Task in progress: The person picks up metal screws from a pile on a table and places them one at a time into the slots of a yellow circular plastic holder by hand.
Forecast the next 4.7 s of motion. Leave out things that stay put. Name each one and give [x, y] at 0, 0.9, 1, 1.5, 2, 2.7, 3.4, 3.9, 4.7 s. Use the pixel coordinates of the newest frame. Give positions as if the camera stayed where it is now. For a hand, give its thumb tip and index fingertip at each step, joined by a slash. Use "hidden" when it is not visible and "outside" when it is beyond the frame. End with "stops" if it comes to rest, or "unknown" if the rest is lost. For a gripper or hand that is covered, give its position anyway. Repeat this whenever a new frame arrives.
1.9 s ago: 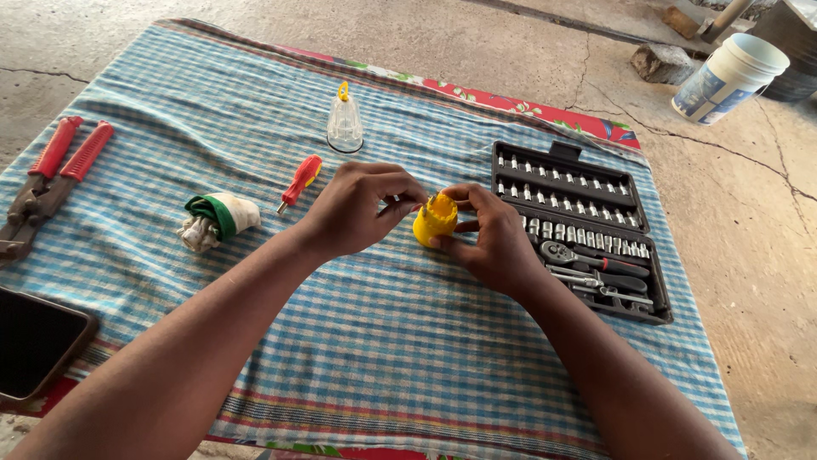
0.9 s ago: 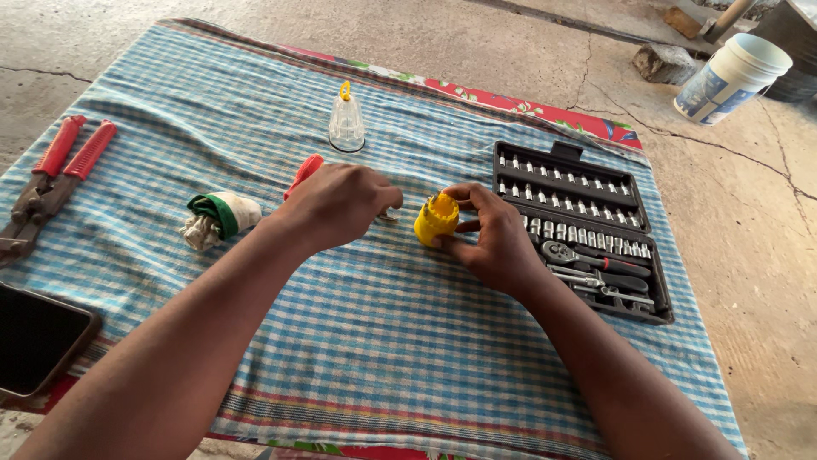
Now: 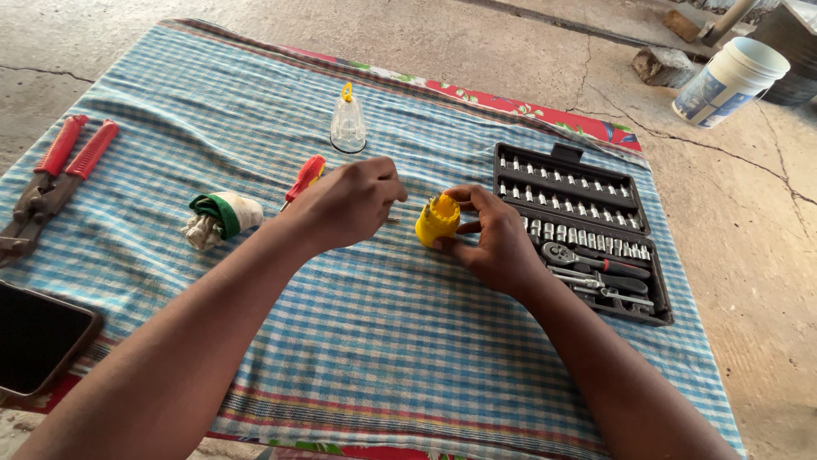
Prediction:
left hand: [387, 200]/[403, 197] [419, 214]/[424, 206] [419, 215]/[424, 207] [420, 218]/[425, 210] [421, 214]/[427, 202] [417, 215]/[425, 205] stops

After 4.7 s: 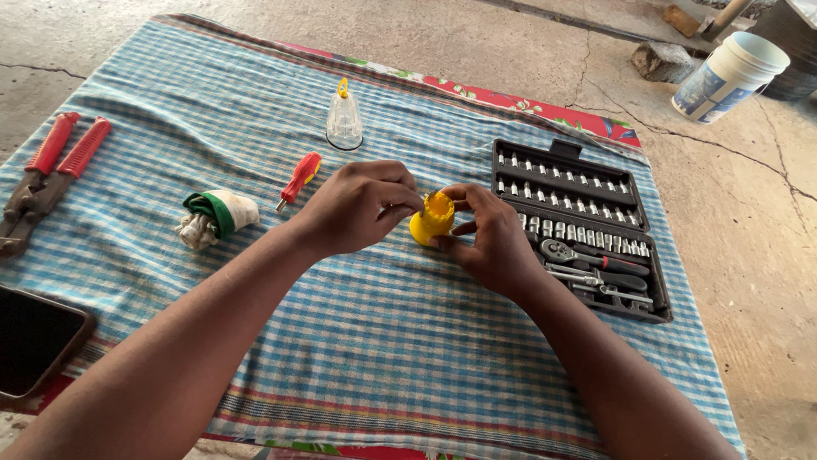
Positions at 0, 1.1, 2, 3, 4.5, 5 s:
left hand: [414, 214]/[420, 208] [416, 213]/[415, 207] [418, 214]/[421, 208] [383, 209]/[401, 204] [403, 216]/[411, 209] [417, 203]/[419, 190]

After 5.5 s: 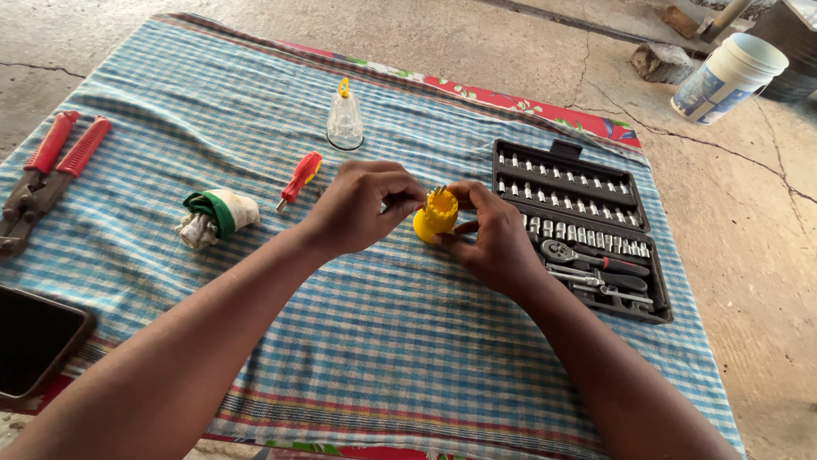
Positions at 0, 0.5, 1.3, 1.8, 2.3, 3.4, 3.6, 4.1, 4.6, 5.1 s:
small metal screw bit: hidden hidden hidden hidden hidden [423, 196] [424, 204] stops
left hand: [422, 206]/[422, 200] [419, 203]/[426, 192] [417, 213]/[424, 207] [368, 187]/[378, 185] [350, 190]/[370, 192] [418, 201]/[429, 187] [416, 204]/[427, 190] [420, 208]/[428, 206] [421, 208]/[432, 203] [411, 201]/[424, 189]

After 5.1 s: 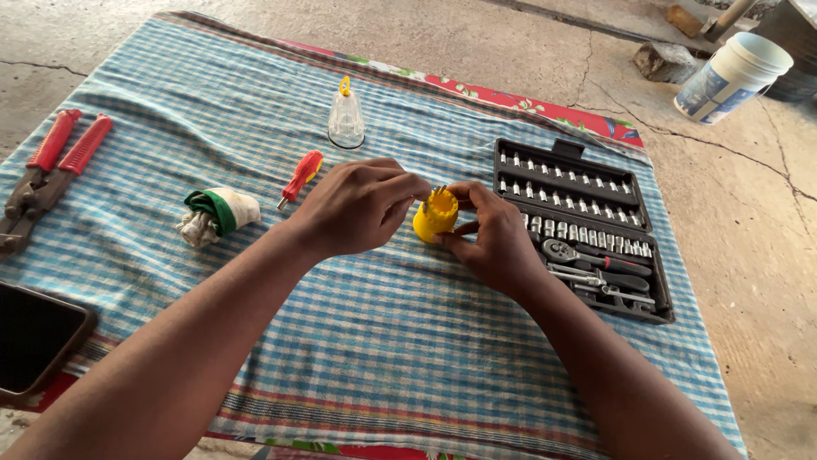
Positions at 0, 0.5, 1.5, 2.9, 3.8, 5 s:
left hand: [411, 200]/[425, 188] [413, 205]/[426, 201] [351, 178]/[375, 175] [412, 197]/[426, 192] [413, 204]/[427, 191] [409, 199]/[427, 187]

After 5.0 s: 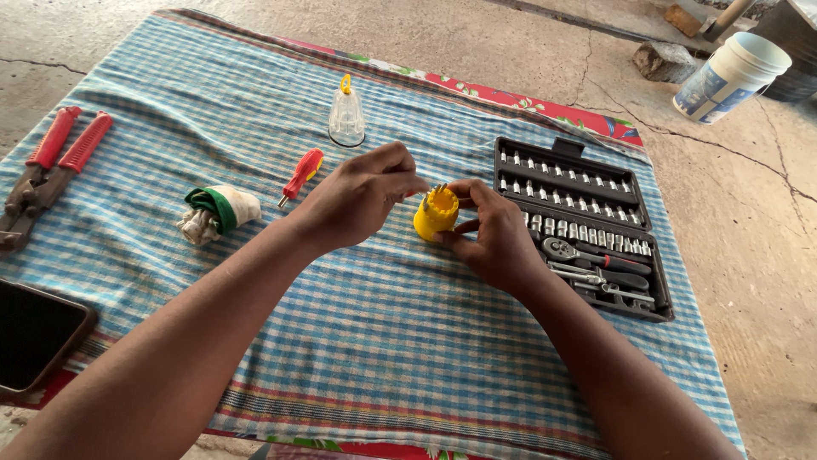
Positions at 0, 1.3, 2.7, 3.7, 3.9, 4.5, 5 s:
small metal screw bit: hidden hidden hidden hidden hidden [384, 186] [419, 195]
left hand: [409, 197]/[427, 186] [422, 204]/[426, 191] [420, 207]/[426, 203] [341, 179]/[364, 174] [337, 181]/[356, 180] [379, 186]/[390, 181] [416, 196]/[418, 187]

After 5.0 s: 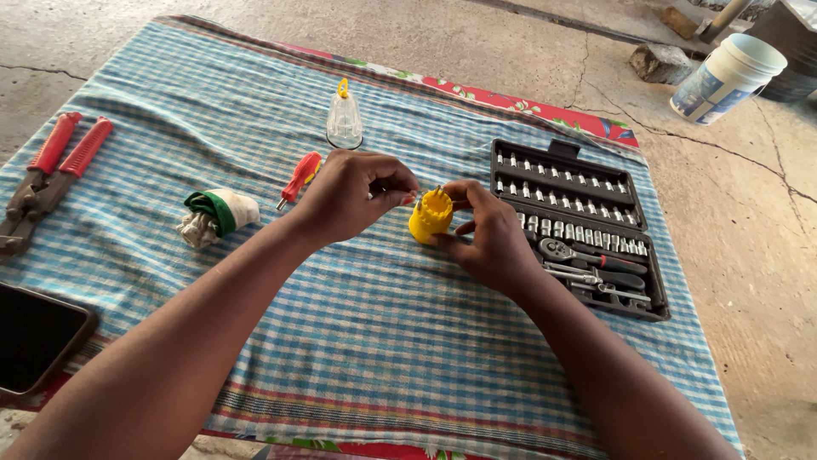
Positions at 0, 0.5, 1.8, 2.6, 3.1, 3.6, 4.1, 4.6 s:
left hand: [413, 198]/[415, 189] [417, 207]/[422, 198] [416, 211]/[423, 198] [348, 186]/[365, 184] [351, 188]/[363, 186] [354, 186]/[364, 185] [405, 195]/[409, 188] [414, 200]/[417, 192]

